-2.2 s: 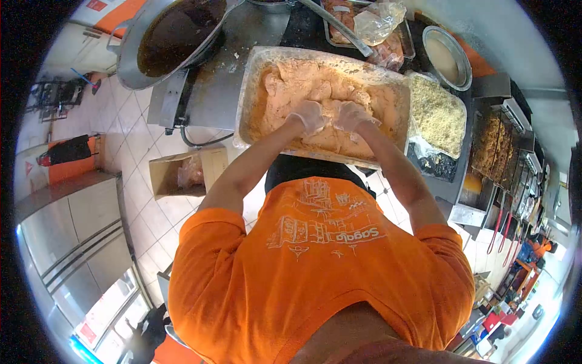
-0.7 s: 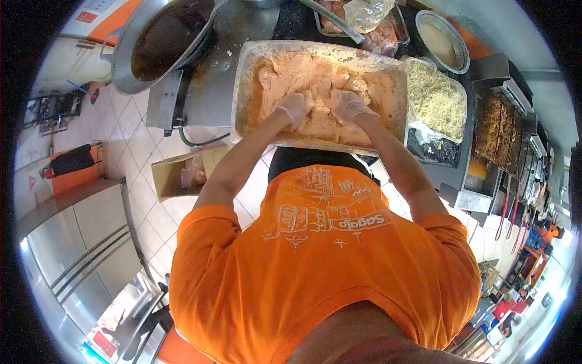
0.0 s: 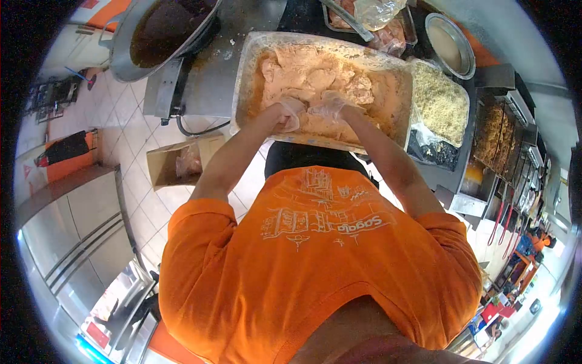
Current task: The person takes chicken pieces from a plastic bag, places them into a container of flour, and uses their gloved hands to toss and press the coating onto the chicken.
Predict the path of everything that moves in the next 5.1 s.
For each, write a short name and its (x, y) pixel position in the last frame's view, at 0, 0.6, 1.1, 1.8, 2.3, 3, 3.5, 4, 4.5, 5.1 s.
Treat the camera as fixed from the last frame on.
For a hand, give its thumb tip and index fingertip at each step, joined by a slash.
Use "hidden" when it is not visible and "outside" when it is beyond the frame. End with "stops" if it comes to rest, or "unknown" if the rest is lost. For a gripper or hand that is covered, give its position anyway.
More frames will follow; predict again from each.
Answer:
flour-coated chicken pieces: (314, 96) (308, 98) (310, 100) (334, 96) (338, 96) (312, 93) (316, 89) (317, 86) (317, 98) (305, 102)
left hand: (303, 108)/(300, 114) (291, 93)/(283, 82) (300, 94)/(289, 82) (334, 92)/(323, 81) (326, 90)/(323, 83) (280, 72)/(271, 63) (266, 73)/(253, 70) (287, 85)/(269, 77) (285, 97)/(283, 93) (279, 100)/(274, 96)
right hand: (312, 111)/(321, 107) (302, 122)/(308, 116) (308, 108)/(312, 102) (337, 105)/(342, 100) (357, 101)/(359, 91) (322, 118)/(322, 96) (313, 123)/(306, 111) (319, 117)/(315, 107) (343, 112)/(343, 107) (321, 119)/(334, 118)

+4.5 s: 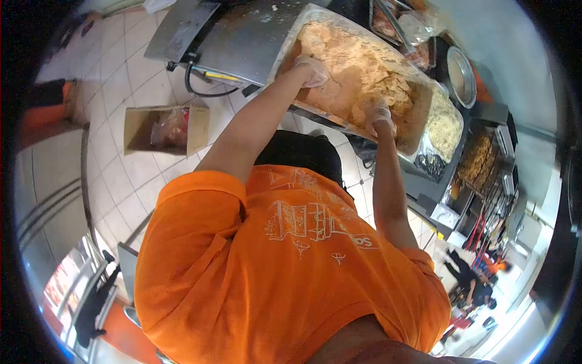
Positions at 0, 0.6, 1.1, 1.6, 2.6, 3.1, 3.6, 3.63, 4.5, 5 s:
flour-coated chicken pieces: (347, 87) (341, 86) (343, 86) (346, 86) (338, 90) (341, 90) (341, 89) (342, 89) (354, 100) (375, 116)
left hand: (318, 77)/(313, 72) (318, 76)/(310, 72) (319, 88)/(320, 84) (334, 88)/(340, 85) (334, 77)/(325, 83) (323, 101)/(322, 96) (321, 90)/(321, 84) (325, 87)/(324, 81) (345, 102)/(349, 97) (375, 120)/(377, 116)
right hand: (368, 107)/(368, 102) (353, 107)/(362, 110) (341, 96)/(343, 88) (350, 98)/(356, 82) (338, 84)/(341, 91) (350, 82)/(360, 82) (349, 86)/(352, 83) (351, 84)/(353, 79) (349, 108)/(349, 109) (392, 122)/(392, 120)

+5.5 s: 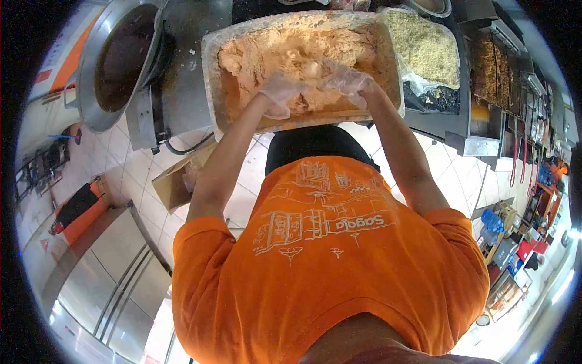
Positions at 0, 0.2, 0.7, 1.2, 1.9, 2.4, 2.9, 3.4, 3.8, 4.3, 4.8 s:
flour-coated chicken pieces: (315, 84) (314, 82) (294, 82) (305, 85) (295, 87) (314, 89) (320, 93) (290, 89) (304, 89) (312, 89) (310, 87)
left hand: (305, 94)/(303, 74) (291, 88)/(273, 78) (278, 69)/(281, 71) (290, 86)/(279, 85) (276, 84)/(264, 80) (314, 84)/(301, 83) (326, 91)/(322, 88) (271, 85)/(254, 83) (297, 89)/(279, 86) (293, 94)/(288, 82) (296, 98)/(286, 82)
right hand: (324, 79)/(321, 66) (337, 73)/(338, 62) (303, 68)/(306, 68) (322, 87)/(321, 79) (312, 70)/(312, 62) (321, 65)/(318, 61) (315, 79)/(315, 74) (291, 71)/(300, 64) (296, 70)/(285, 65) (330, 82)/(331, 72) (329, 75)/(321, 62)

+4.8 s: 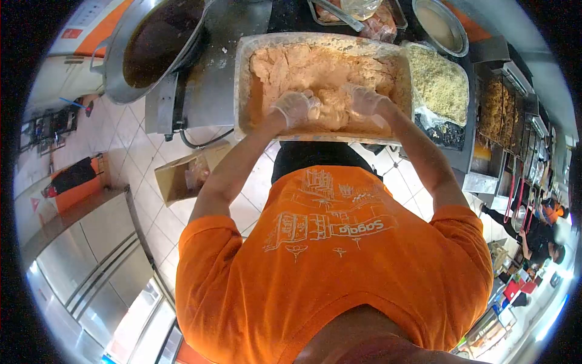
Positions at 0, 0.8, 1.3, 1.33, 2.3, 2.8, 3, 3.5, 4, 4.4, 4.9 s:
flour-coated chicken pieces: (331, 106) (342, 103) (334, 92) (334, 90) (321, 102) (324, 105) (322, 99) (326, 96) (325, 93) (304, 100) (316, 103)
left hand: (316, 113)/(309, 97) (335, 114)/(325, 110) (328, 98)/(320, 91) (326, 93)/(317, 86) (308, 92)/(310, 99) (319, 78)/(303, 88) (323, 73)/(316, 82) (312, 84)/(303, 72) (313, 93)/(309, 78) (285, 94)/(277, 99) (301, 93)/(299, 98)
right hand: (350, 97)/(345, 84) (357, 97)/(356, 92) (345, 97)/(347, 88) (344, 93)/(346, 83) (332, 100)/(332, 99) (338, 99)/(339, 96) (318, 99)/(321, 101) (342, 87)/(343, 86) (336, 87)/(343, 85) (309, 80)/(324, 82) (324, 92)/(326, 85)

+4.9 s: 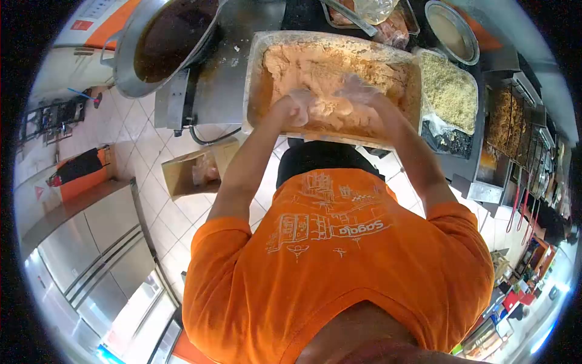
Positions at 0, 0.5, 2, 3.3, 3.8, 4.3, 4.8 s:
flour-coated chicken pieces: (327, 106) (341, 108) (334, 102) (339, 102) (340, 93) (346, 96) (348, 95)
left hand: (312, 95)/(311, 100) (333, 113)/(327, 114) (300, 62)/(286, 53) (308, 51)/(290, 54) (333, 52)/(331, 53) (339, 82)/(329, 67) (337, 76)/(334, 72)
right hand: (336, 95)/(337, 88) (351, 116)/(358, 111) (382, 106)/(374, 96) (376, 72)/(387, 68) (356, 60)/(355, 64) (354, 96)/(360, 75) (368, 87)/(374, 80)

